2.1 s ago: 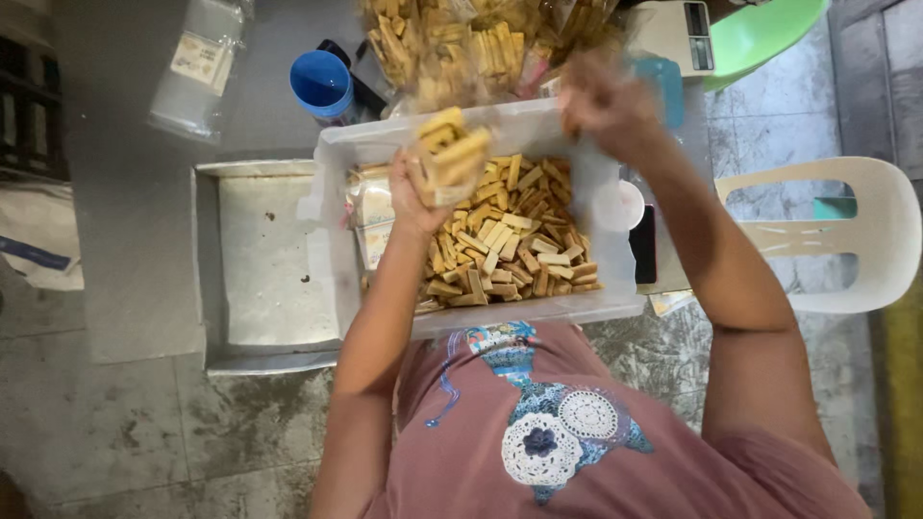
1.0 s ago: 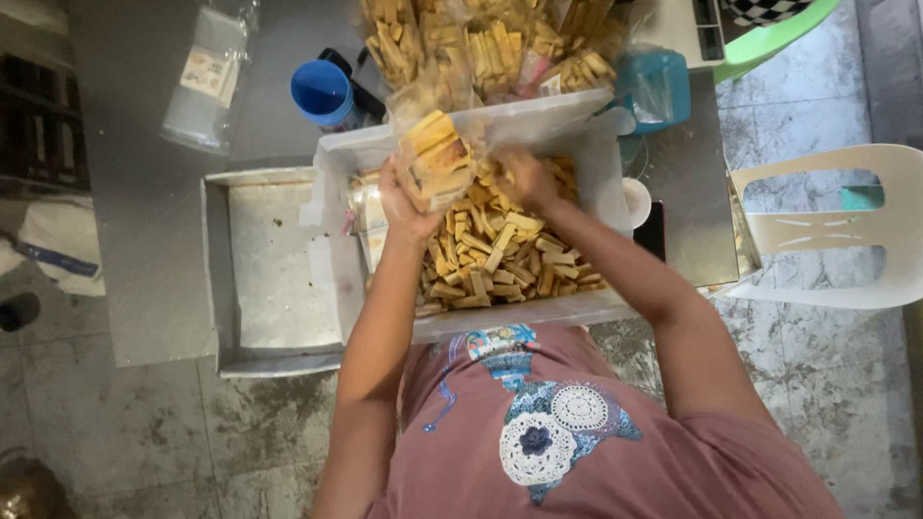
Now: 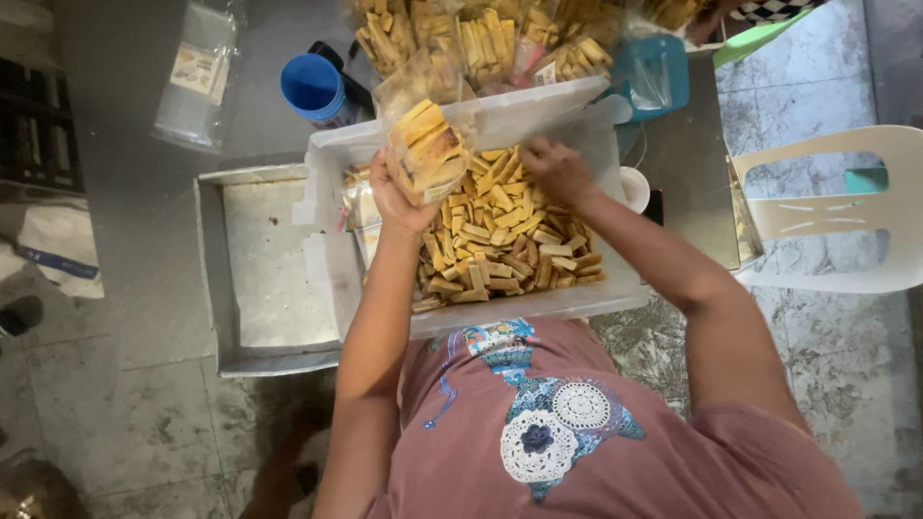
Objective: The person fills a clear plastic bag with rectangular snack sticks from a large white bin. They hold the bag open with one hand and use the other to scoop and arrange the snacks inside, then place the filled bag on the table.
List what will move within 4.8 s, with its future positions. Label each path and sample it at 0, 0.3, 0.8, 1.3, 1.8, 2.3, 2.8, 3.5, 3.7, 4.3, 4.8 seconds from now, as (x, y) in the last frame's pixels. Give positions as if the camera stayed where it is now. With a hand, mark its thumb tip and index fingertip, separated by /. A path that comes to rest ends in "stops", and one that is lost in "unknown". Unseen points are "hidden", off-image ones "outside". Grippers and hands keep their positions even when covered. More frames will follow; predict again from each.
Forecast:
clear plastic bag filled with snack sticks: (427, 144) (420, 146) (421, 145) (421, 145) (422, 141) (423, 145) (423, 144) (440, 155) (441, 154) (445, 160) (434, 154)
handful of yellow snack sticks: hidden hidden hidden (492, 184) (521, 164) (489, 173) (501, 204) (511, 195) (510, 203) (501, 178) (482, 216)
right hand: (527, 168)/(528, 169) (493, 172)/(477, 164) (488, 174)/(489, 156) (493, 200)/(479, 191) (505, 136)/(502, 145) (489, 188)/(486, 182) (497, 218)/(492, 205) (511, 215)/(508, 203) (512, 214)/(518, 218) (490, 191)/(495, 169) (473, 236)/(467, 210)

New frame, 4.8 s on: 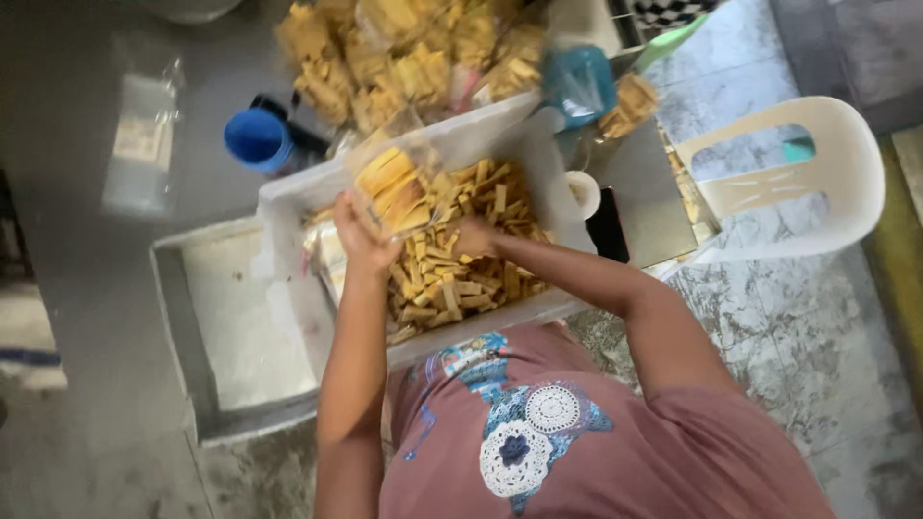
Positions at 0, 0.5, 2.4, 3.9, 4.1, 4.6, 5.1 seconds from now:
clear plastic bag filled with snack sticks: (394, 187) (393, 187) (447, 179) (458, 215) (457, 213) (439, 211) (573, 169)
handful of yellow snack sticks: (453, 239) (443, 233) (678, 15) (476, 197) hidden hidden hidden
left hand: (348, 193)/(381, 168) (346, 189)/(378, 166) (405, 157)/(436, 146) (426, 180)/(464, 171) (423, 179)/(465, 172) (396, 172)/(452, 184) (390, 182)/(447, 174)
right hand: (446, 260)/(437, 236) (446, 259)/(439, 230) outside (469, 198)/(470, 176) (477, 183)/(469, 167) (480, 216)/(479, 209) (628, 133)/(652, 140)

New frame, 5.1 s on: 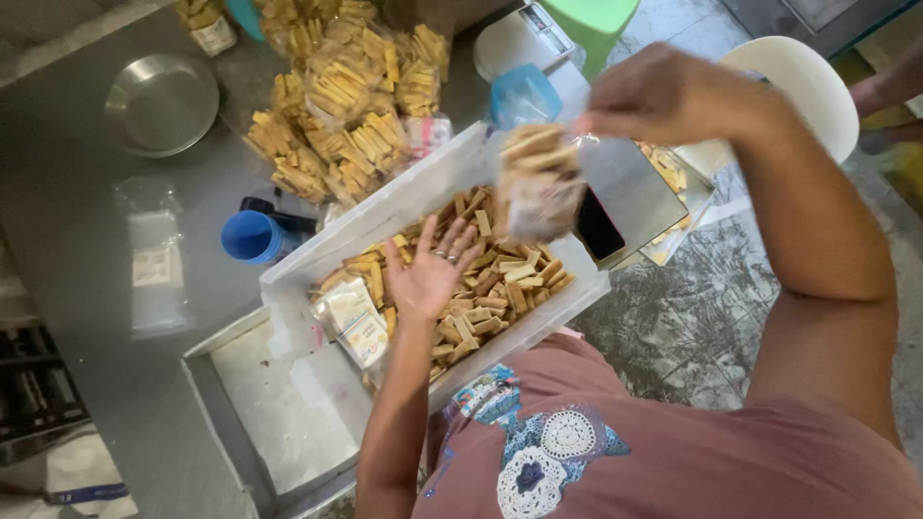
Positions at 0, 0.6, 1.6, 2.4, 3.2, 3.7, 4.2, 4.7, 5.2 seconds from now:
clear plastic bag filled with snack sticks: (539, 182) (591, 123) stops
empty clear plastic bag with label: hidden hidden hidden hidden (394, 328) (316, 327) (329, 335) (303, 362) (364, 323)
stack of empty clear labeled bags: (353, 320) (353, 320) (356, 332) (377, 331) (385, 326) (373, 336) (379, 339) (376, 329) (363, 329)
left hand: (385, 240)/(435, 217) (395, 248)/(419, 242) (272, 325)/(253, 319) (352, 323)/(350, 292) (367, 322)/(349, 318) (289, 331)/(265, 321) (268, 336)/(277, 340) (250, 364)/(263, 372) (290, 341)/(284, 350)
right hand: (585, 132)/(610, 131) (592, 116)/(603, 119) (373, 355)/(355, 306) (350, 296)/(341, 282) (408, 311)/(405, 308) (397, 326)/(401, 325) (371, 309)/(373, 318) (384, 327)/(385, 319) (406, 319)/(397, 315)

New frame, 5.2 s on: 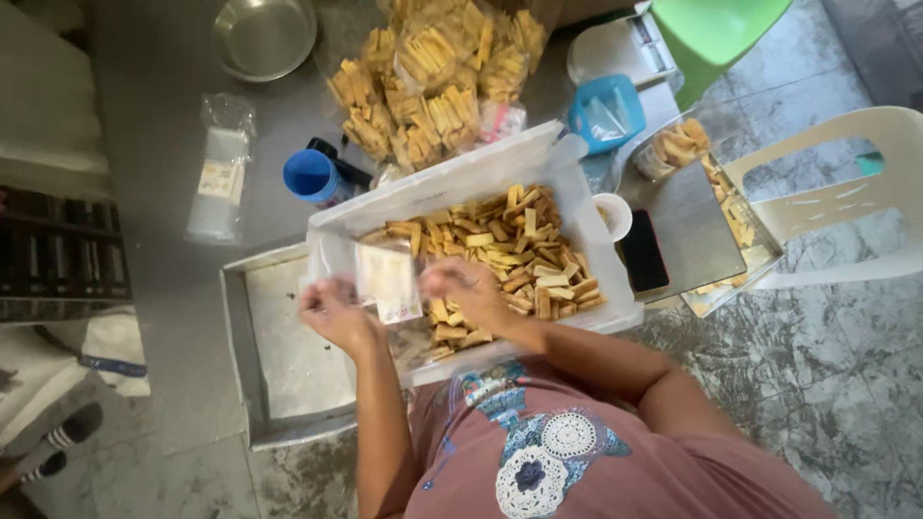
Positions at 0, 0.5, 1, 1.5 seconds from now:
empty clear plastic bag with label: (388, 281) (401, 295) (397, 296) (405, 294)
left hand: (318, 278)/(311, 284) (425, 261)/(440, 274) (403, 283)/(438, 291) (466, 301)/(470, 292)
right hand: (428, 288)/(420, 283) (447, 269)/(452, 266) (433, 278)/(441, 285) (459, 237)/(467, 252)

